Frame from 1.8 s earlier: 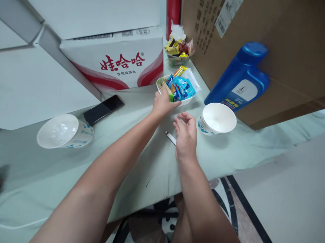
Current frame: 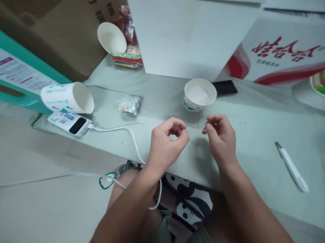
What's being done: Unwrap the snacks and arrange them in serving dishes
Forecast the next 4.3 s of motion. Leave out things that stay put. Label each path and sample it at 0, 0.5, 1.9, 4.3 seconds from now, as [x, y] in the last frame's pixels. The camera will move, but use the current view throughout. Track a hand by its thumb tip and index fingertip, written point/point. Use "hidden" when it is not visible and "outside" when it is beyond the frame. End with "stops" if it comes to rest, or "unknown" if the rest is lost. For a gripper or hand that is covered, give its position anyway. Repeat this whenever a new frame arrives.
left hand: [186, 134]/[186, 133] [145, 119]/[143, 121] [133, 102]/[136, 111] [156, 106]/[159, 114]
right hand: [205, 125]/[206, 123] [177, 141]/[175, 140] [114, 38]/[120, 38] unknown

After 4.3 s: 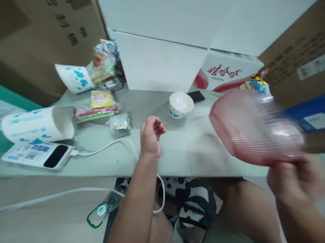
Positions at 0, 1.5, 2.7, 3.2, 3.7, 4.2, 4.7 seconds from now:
white utility knife: [250, 144] [250, 144] [250, 144] [248, 137] [253, 138] [248, 143] [249, 153]
clear plastic wrap: [120, 124] [156, 131] [273, 169] [255, 151] [224, 147] [226, 145] [235, 140]
left hand: [157, 117]/[159, 123] [133, 119]/[137, 133] [275, 168]/[247, 151] [266, 153]/[242, 135] [233, 145]/[213, 131] [235, 144]/[214, 128] [241, 155]/[224, 127]

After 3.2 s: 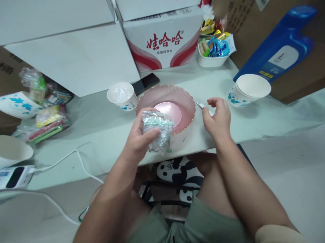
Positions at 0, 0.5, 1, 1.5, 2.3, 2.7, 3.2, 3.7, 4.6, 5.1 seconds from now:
white utility knife: [206, 109] [205, 109] [188, 119] [180, 131] [212, 117] [210, 114] [211, 120] stops
clear plastic wrap: [157, 131] [129, 135] [130, 132] [138, 124] [118, 116] [128, 136] [134, 164] [137, 120] [123, 128] [120, 123]
green snack packet: hidden hidden hidden hidden hidden hidden hidden [144, 132] [127, 121] [135, 122]
left hand: [164, 130]/[156, 115] [133, 132]/[132, 120] [132, 130]/[132, 117] [154, 138]/[138, 112] [115, 118]/[110, 105] [133, 150]/[136, 111] [159, 170]/[169, 138] [143, 144]/[141, 113] [113, 113]/[126, 111] [129, 105]/[140, 105]
right hand: [203, 111]/[205, 105] [201, 116]/[201, 118] [183, 128]/[180, 128] [176, 140]/[171, 136] [205, 122]/[203, 122] [209, 118]/[211, 116] [162, 157]/[158, 158] [181, 135]/[185, 128] [155, 149]/[150, 151] [121, 123]/[135, 115]

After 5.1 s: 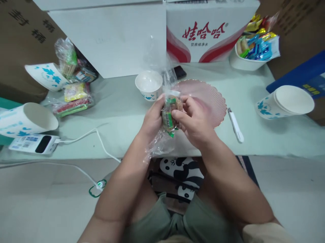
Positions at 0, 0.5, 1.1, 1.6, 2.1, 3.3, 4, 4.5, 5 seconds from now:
clear plastic wrap: [165, 111] [209, 97] [188, 110] [163, 96] [160, 97] [184, 103] [178, 109] [166, 93] [168, 100]
green snack packet: [171, 113] [198, 105] [185, 110] [161, 104] hidden [182, 96] [190, 110] [188, 107] [189, 130]
left hand: [166, 95]/[177, 97] [197, 105]/[191, 111] [181, 89]/[188, 90] [165, 92]/[151, 82] unknown
right hand: [165, 112]/[172, 106] [214, 93]/[209, 93] [190, 98]/[188, 95] [172, 116]/[174, 107] [168, 127]/[165, 135] [178, 112]/[168, 99] [196, 89]/[199, 87] [198, 95]/[199, 92] [193, 100]/[205, 75]

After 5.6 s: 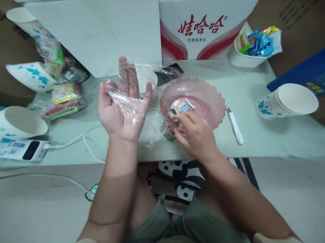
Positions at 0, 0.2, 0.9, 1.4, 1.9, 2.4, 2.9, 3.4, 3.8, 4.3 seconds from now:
clear plastic wrap: [140, 105] [130, 106] [125, 119] [142, 137] [165, 127] [173, 104] [168, 110] [168, 114] [173, 111] [176, 119]
green snack packet: [168, 133] [167, 132] [164, 149] [197, 109] stops
left hand: [103, 77]/[110, 87] [85, 77]/[91, 91] [62, 87]/[62, 94] [67, 83]/[90, 62] [93, 76]/[125, 92] [142, 101]/[136, 101] [121, 94]/[107, 105] [146, 109]/[143, 113] [134, 98]/[138, 108] [108, 91]/[113, 105]
right hand: [177, 126]/[172, 119] [170, 139]/[165, 138] [167, 156]/[157, 155] [185, 121]/[187, 99] [207, 87]/[207, 96] [227, 80]/[216, 89] [217, 87]/[213, 94] [219, 86]/[211, 96] [221, 89]/[213, 97] [247, 96]/[224, 103]

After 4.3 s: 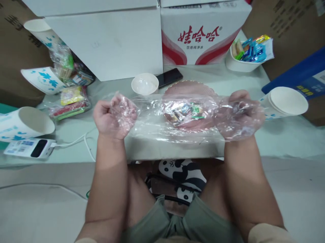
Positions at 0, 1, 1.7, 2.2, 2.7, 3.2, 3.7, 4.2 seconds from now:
clear plastic wrap: [175, 118] [144, 120] [170, 97] [174, 131] [167, 131] [167, 141] [165, 142] [176, 116]
left hand: [115, 93]/[119, 105] [135, 114]/[131, 95] [174, 129]/[148, 81] [166, 131]/[149, 89] [151, 114]/[143, 97] [180, 157]/[180, 127] [165, 133]/[169, 135] [154, 111]/[150, 106]
right hand: [238, 97]/[219, 104] [217, 103]/[223, 86] [178, 108]/[184, 113] [191, 108]/[216, 70] [181, 124]/[175, 110] [181, 127]/[175, 124] [173, 139]/[176, 104] [185, 110]/[189, 104]

